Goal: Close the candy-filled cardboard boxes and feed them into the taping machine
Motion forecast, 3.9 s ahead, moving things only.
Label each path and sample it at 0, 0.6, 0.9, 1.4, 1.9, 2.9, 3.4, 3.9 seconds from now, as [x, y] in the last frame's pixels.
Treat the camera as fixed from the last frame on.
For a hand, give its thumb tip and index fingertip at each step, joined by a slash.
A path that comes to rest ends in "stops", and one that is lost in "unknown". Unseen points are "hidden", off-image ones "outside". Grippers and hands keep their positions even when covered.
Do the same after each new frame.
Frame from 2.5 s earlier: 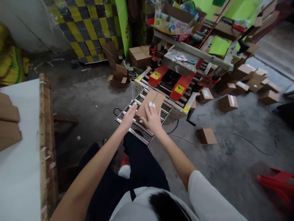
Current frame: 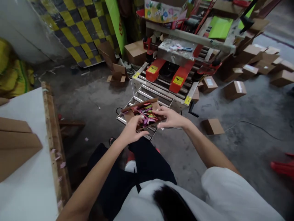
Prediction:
candy-filled cardboard box: [142, 115] [140, 112] [140, 112] [143, 123] [147, 117] [154, 93] stops
left hand: [146, 131]/[141, 118] [140, 116]/[121, 106] [139, 115]/[123, 104] [135, 119]/[131, 124] [142, 120]/[138, 112] [144, 106]/[143, 102] [144, 104]/[142, 105] [140, 120]/[138, 116]
right hand: [156, 126]/[151, 111] [152, 114]/[151, 103] [142, 115]/[142, 114] [143, 117]/[148, 105] [136, 138]/[140, 114] [146, 110]/[151, 89] [146, 109]/[148, 90] [147, 108]/[151, 93]

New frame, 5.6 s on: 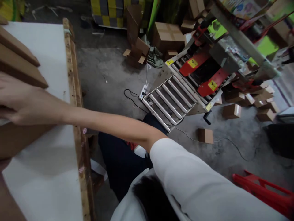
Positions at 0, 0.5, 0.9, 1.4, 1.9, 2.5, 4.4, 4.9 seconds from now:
candy-filled cardboard box: hidden [70, 106] [166, 106] [163, 113] [168, 113] [173, 112] [161, 114] [164, 114]

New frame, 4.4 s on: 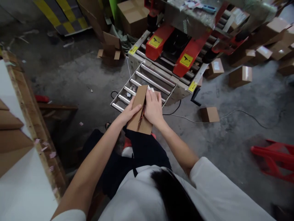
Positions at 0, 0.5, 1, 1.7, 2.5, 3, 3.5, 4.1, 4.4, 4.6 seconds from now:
candy-filled cardboard box: [13, 149] [13, 149] [13, 149] [13, 149] [13, 149] [13, 149] [13, 149] outside outside outside
right hand: [144, 102]/[146, 88] [153, 101]/[162, 85] [151, 99]/[159, 85] [147, 99]/[153, 87] [148, 99]/[152, 86] [133, 131]/[138, 108] unknown

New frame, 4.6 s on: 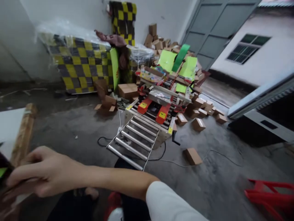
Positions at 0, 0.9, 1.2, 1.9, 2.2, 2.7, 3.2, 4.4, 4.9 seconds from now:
candy-filled cardboard box: outside [144, 137] [143, 138] [142, 140] [141, 141] [141, 142] [138, 139] hidden hidden
candy-filled cardboard box: hidden hidden hidden hidden hidden hidden hidden outside [20, 209]

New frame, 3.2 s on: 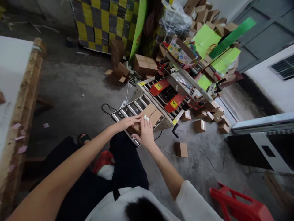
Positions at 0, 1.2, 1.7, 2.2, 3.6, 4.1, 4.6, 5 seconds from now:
candy-filled cardboard box: hidden outside [18, 145] [147, 121] [144, 123] [145, 122] [143, 126] [147, 126]
left hand: [133, 124]/[142, 123] outside [103, 147]/[95, 154] [155, 120]/[156, 115] [146, 128]/[139, 129] [142, 123]/[140, 117] [140, 121]/[137, 114] [144, 125]/[141, 120]
right hand: [131, 136]/[140, 119] [103, 134]/[101, 128] unknown

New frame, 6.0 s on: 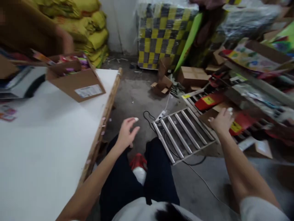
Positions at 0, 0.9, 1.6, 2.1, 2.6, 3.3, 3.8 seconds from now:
candy-filled cardboard box with white label: [77, 80] [61, 114] [174, 137] [195, 145] [188, 141] [187, 140] [184, 145]
left hand: [136, 127]/[136, 120] [31, 115]/[30, 118] [163, 149]/[160, 149] [173, 148]/[173, 138] [177, 139]/[174, 127] [177, 138]/[173, 120] [176, 138]/[171, 136]
right hand: [207, 112]/[220, 106] [133, 139]/[132, 133] [182, 135]/[177, 138] [212, 155]/[207, 142] [190, 145]/[195, 139] [185, 139]/[182, 137] [189, 138]/[186, 136]

